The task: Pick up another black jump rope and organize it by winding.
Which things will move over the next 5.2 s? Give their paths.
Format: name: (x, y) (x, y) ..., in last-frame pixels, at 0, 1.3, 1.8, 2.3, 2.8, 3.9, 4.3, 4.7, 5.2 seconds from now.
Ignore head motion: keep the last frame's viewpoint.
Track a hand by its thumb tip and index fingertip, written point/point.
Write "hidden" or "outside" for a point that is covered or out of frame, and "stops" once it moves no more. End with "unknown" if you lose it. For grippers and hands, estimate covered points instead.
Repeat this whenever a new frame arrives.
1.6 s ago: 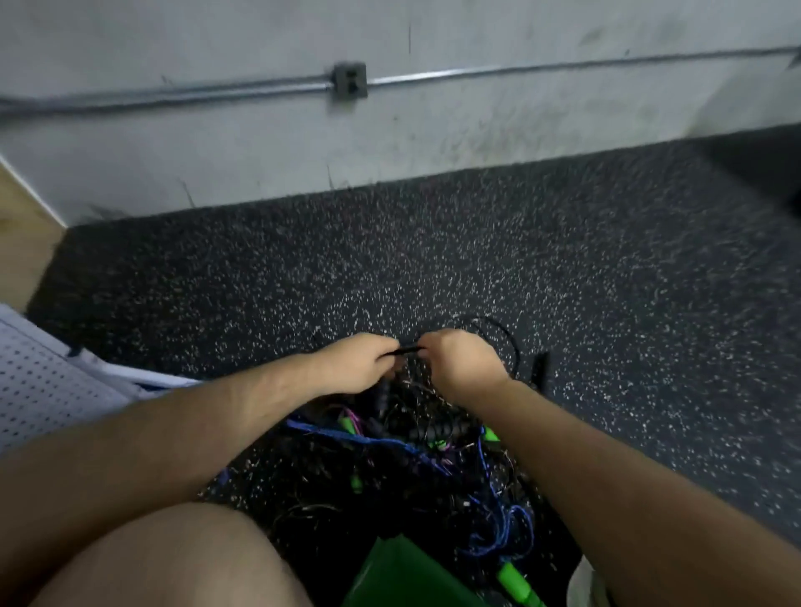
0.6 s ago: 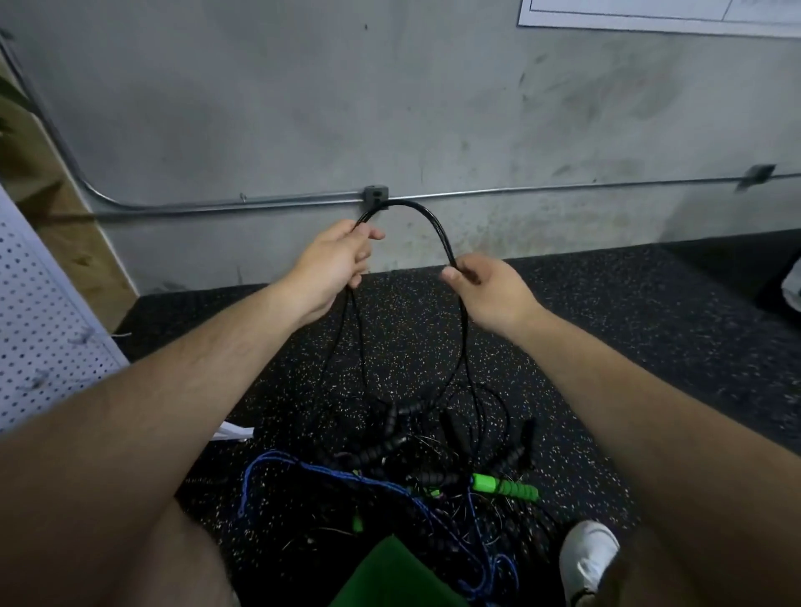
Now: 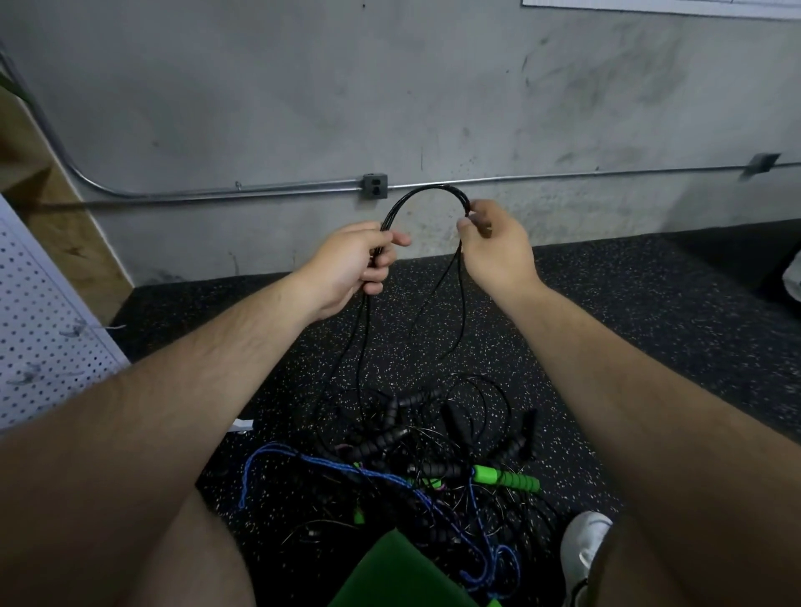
black jump rope with foam handles: (413, 269) (408, 298) (417, 306) (411, 305) (407, 315) (384, 332) (380, 343) (388, 332) (405, 315)
left hand: (388, 240)/(405, 247) (416, 254)/(420, 257) (416, 307)/(430, 308) (417, 250)/(429, 261) (410, 288)/(418, 292) (383, 307)/(393, 316) (366, 290)/(378, 297) (368, 310)/(353, 304) (385, 337)/(388, 286)
right hand: (466, 222)/(472, 201) (412, 313)/(400, 305) (417, 236)/(419, 254) (401, 308)/(403, 315) (416, 237)/(412, 244) (392, 269)/(394, 279) (364, 387)/(402, 307) (414, 375)/(406, 308) (421, 340)/(425, 291)

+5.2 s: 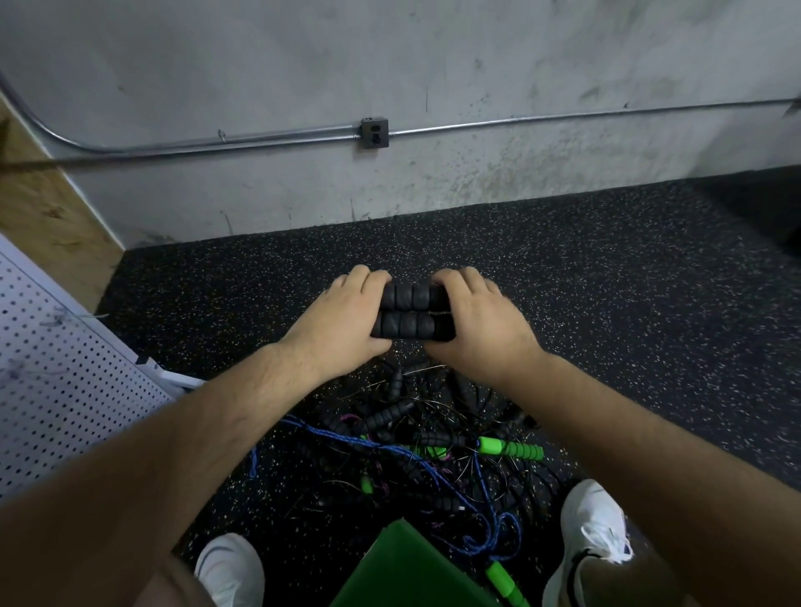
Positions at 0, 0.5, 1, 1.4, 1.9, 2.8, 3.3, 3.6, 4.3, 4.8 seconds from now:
black jump rope with foam handles: (411, 310) (403, 311) (374, 276) (347, 262) (361, 294) (406, 286) (386, 292) (394, 309) (379, 272) (392, 312)
left hand: (388, 334)/(391, 275) (402, 337)/(409, 266) (376, 298)/(378, 228) (348, 283)/(346, 223) (356, 323)/(373, 246) (401, 317)/(410, 240) (386, 317)/(379, 243) (390, 334)/(391, 274) (377, 296)/(365, 239) (386, 335)/(394, 278)
right hand: (428, 339)/(432, 282) (411, 331)/(421, 288) (351, 350)/(363, 305) (269, 350)/(276, 358) (399, 315)/(397, 317) (430, 276)/(455, 286) (432, 289)/(423, 276) (440, 279)/(418, 271) (391, 345)/(399, 367) (435, 266)/(424, 268)

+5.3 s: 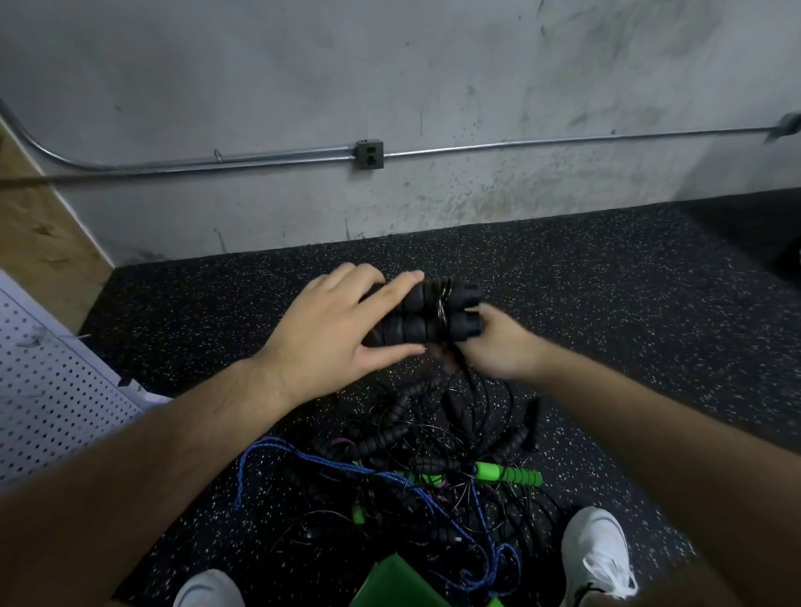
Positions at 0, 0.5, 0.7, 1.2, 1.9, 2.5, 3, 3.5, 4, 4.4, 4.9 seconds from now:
black jump rope with foam handles: (419, 313) (377, 292) (388, 300) (434, 344) (347, 266) (415, 348) (406, 287) (376, 307) (448, 368) (397, 301) (385, 330)
left hand: (413, 342)/(407, 266) (369, 321)/(367, 258) (378, 331)/(381, 266) (430, 381)/(437, 297) (341, 298)/(342, 229) (400, 370)/(416, 305) (392, 322)/(386, 253) (358, 336)/(367, 275) (427, 399)/(447, 323) (374, 331)/(375, 261) (363, 353)/(386, 295)
right hand: (438, 329)/(431, 347) (395, 369)/(422, 386) (412, 335)/(435, 359) (443, 316)/(452, 316) (373, 349)/(392, 374) (439, 288)/(450, 284) (405, 345)/(405, 372) (409, 314)/(418, 332) (449, 304)/(460, 305) (392, 356)/(386, 380) (423, 307)/(434, 322)

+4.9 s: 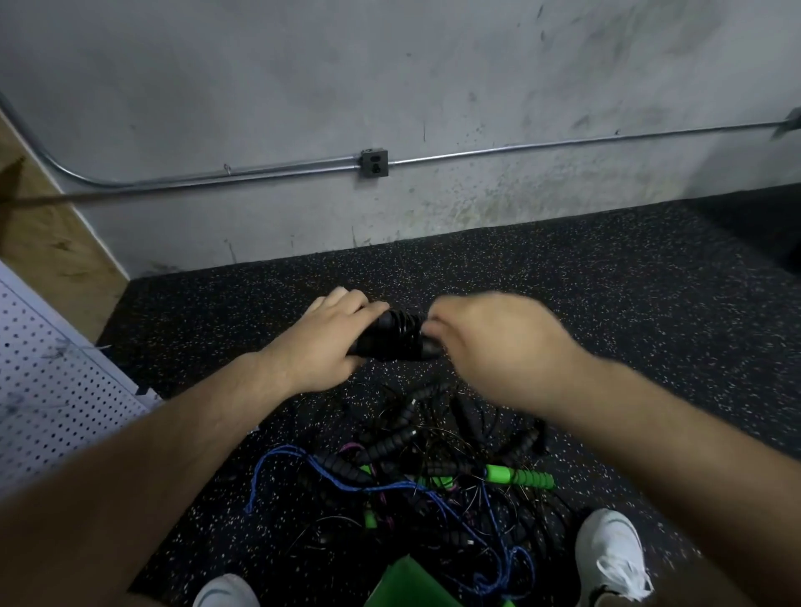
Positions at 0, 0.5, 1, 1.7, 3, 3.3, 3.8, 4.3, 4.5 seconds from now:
black jump rope with foam handles: (392, 335) (459, 337) (406, 329) (448, 315) (386, 264) (393, 276) (405, 272) (398, 270) (392, 267)
left hand: (370, 358)/(392, 301) (431, 367)/(433, 280) (369, 352)/(391, 302) (437, 359)/(428, 278) (380, 288)/(386, 261) (384, 293)/(395, 271) (394, 289)/(406, 266) (412, 310)/(408, 266) (407, 310)/(404, 266)
right hand: (427, 312)/(438, 327) (444, 356)/(460, 368) (385, 406)/(408, 424) (442, 336)/(442, 348) (413, 286)/(420, 265) (424, 311)/(437, 301) (426, 328)/(449, 329) (404, 330)/(428, 336) (403, 319)/(401, 315)

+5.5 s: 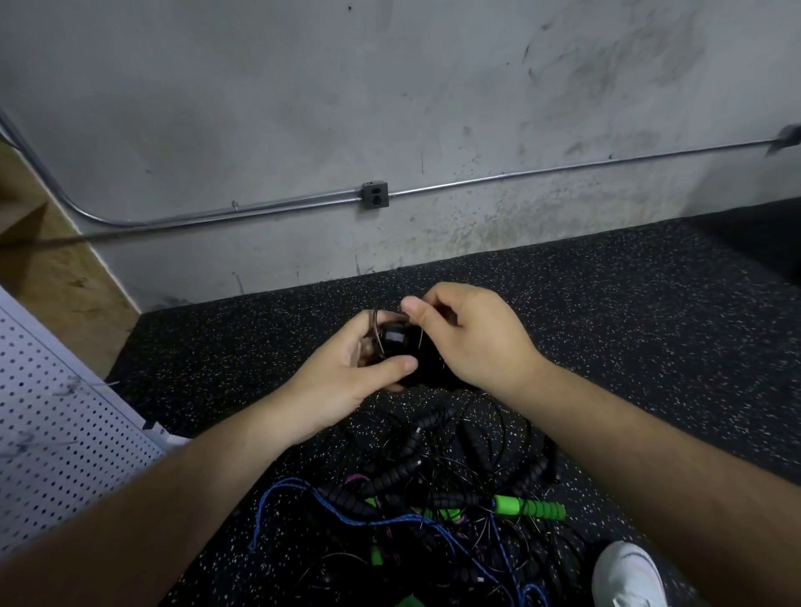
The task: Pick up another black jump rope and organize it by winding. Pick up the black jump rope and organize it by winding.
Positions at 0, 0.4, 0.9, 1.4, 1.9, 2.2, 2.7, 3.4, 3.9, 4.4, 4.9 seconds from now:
black jump rope with foam handles: (416, 350) (433, 370) (435, 374) (390, 329) (274, 377) (230, 463) (204, 545) (214, 521) (220, 506) (220, 506) hidden
black jump rope with ribbed foam handles: (396, 474) (396, 474) (396, 474) (396, 474) (396, 474) (396, 474) (396, 474) (396, 474) (396, 474) (402, 478) (409, 416)
left hand: (412, 368)/(410, 325) (413, 391)/(407, 338) (406, 380)/(399, 335) (358, 333)/(338, 281) (261, 402)/(259, 352) (225, 482)/(220, 446) (189, 562)/(190, 539) (238, 520)/(231, 492) (386, 513)/(383, 482) (389, 496)/(383, 468) (403, 433)/(400, 418)
right hand: (407, 301)/(419, 323) (435, 289)/(428, 291) (443, 296)/(438, 277) (403, 362)/(398, 294) (289, 409)/(278, 352) (253, 486)/(262, 448) (213, 568)/(225, 535) (238, 512)/(234, 493) (391, 501)/(390, 484) (425, 494)/(438, 474) (437, 449)/(436, 436)

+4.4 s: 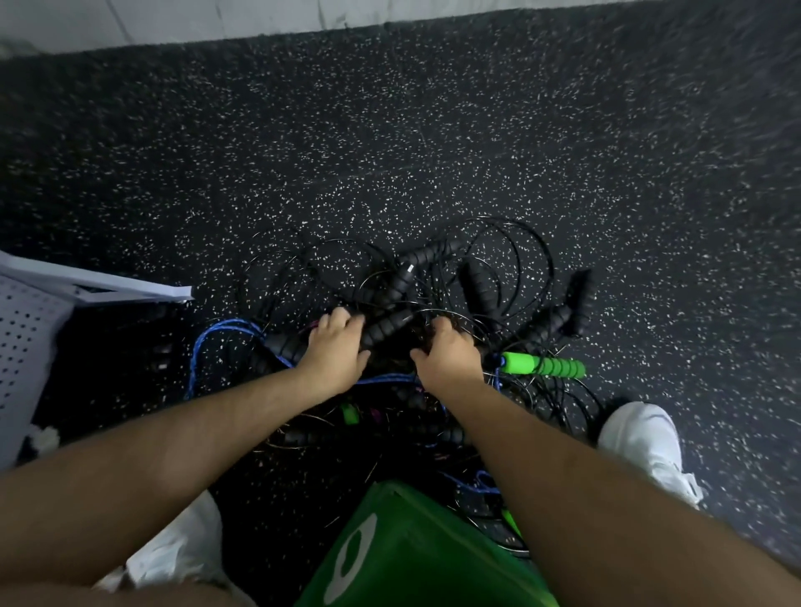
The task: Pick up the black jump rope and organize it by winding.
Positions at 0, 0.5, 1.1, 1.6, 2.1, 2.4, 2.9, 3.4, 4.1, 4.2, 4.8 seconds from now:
black jump rope with ribbed foam handles: (386, 328) (411, 248) hidden hidden hidden hidden (506, 59) hidden outside outside outside
left hand: (368, 349)/(359, 315) (401, 276)/(396, 249) unknown
right hand: (417, 350)/(435, 325) (453, 301)/(449, 280) unknown

